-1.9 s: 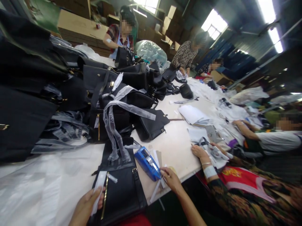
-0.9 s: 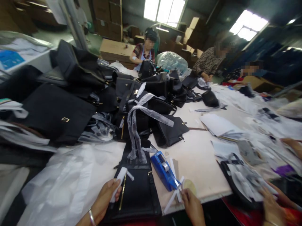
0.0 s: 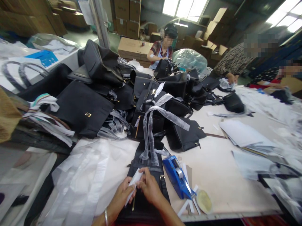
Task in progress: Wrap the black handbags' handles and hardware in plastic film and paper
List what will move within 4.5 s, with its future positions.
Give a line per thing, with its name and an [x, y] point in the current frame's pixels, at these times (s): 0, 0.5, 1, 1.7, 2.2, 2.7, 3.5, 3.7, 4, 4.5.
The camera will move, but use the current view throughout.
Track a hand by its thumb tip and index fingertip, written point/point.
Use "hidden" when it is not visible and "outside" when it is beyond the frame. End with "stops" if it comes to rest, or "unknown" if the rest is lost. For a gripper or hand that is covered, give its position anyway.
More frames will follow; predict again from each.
folded white paper wrap: [134, 182] [131, 181] [130, 184] [133, 173] [132, 177] [131, 181] stops
white paper sheet: hidden hidden hidden hidden [136, 176] [159, 187] [175, 195] [176, 194] [179, 196] [179, 196]
left hand: [138, 182]/[137, 186] [131, 175]/[134, 182] [130, 173]/[133, 184] [130, 181]/[131, 170] [133, 174]/[136, 171] [160, 184]/[162, 178] [173, 196]/[176, 184] [175, 197]/[178, 185] [186, 191]/[184, 182] [184, 187]/[183, 181]
right hand: [141, 184]/[139, 174] [136, 179]/[137, 169] [140, 170]/[133, 167] [129, 146]/[128, 147] [157, 183]/[158, 178] [171, 181]/[168, 177] [178, 179]/[176, 178] [179, 178]/[178, 178] [179, 179]/[178, 173] [191, 182]/[181, 178]

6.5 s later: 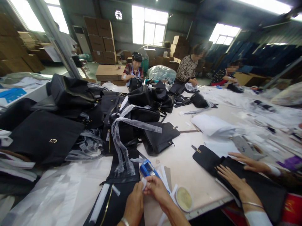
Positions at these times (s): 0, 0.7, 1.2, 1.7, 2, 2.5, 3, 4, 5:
white paper sheet: [143, 185] [146, 196] [145, 195] [140, 201] [140, 202] [140, 197] [137, 197] [139, 196] [130, 193]
left hand: [140, 193]/[146, 185] [150, 191]/[146, 187] [149, 190]/[144, 186] [145, 191]/[142, 187] [143, 190]/[141, 187] [145, 191]/[142, 188] [140, 189]/[142, 186] [137, 190]/[143, 196] [132, 186]/[136, 194]
right hand: [146, 183]/[146, 181] [153, 185]/[150, 183] [167, 189]/[167, 191] [171, 198]/[171, 204] [173, 204]/[172, 207] [148, 187]/[145, 187] [144, 185]/[143, 182] [146, 184]/[143, 185] [134, 205]/[132, 192]

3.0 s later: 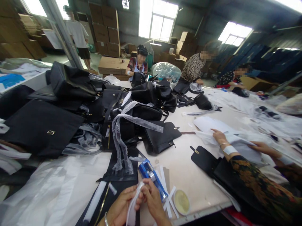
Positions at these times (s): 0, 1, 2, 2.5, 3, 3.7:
white paper sheet: [135, 200] [137, 198] [128, 194] [132, 195] [133, 196] [135, 199]
left hand: [139, 191]/[141, 189] [135, 192]/[141, 198] [130, 188]/[134, 196] [134, 190]/[136, 199] [134, 192]/[137, 201] [138, 197]/[139, 205]
right hand: [143, 186]/[142, 183] [144, 186]/[141, 186] [131, 207]/[130, 193] [163, 190]/[163, 192] [166, 200]/[169, 207] [145, 201]/[142, 203]

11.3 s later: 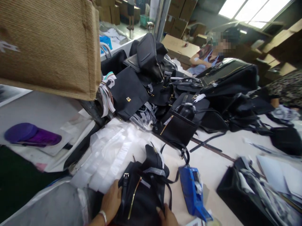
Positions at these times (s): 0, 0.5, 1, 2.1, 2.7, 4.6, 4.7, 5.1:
black backpack with gold zipper: [143, 195] [147, 191] [147, 184] [153, 179] stops
clear plastic sleeve: hidden hidden hidden hidden [130, 166] [158, 156] [158, 156] [160, 157]
left hand: [118, 186]/[120, 182] [140, 202]/[148, 182] [148, 182]/[153, 167] unknown

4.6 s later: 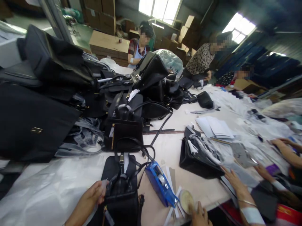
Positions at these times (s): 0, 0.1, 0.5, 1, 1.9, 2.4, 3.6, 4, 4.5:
clear plastic sleeve: [103, 186] [101, 188] [102, 189] [103, 196] [97, 205] [99, 205] [100, 204] [102, 202] [102, 202]
left hand: [106, 185]/[108, 185] [107, 185]/[109, 182] [107, 192]/[107, 179] [109, 200]/[110, 183] [99, 202]/[96, 212] [101, 204]/[100, 207] [103, 199]/[102, 206] [105, 200]/[104, 205] [105, 197]/[108, 200]

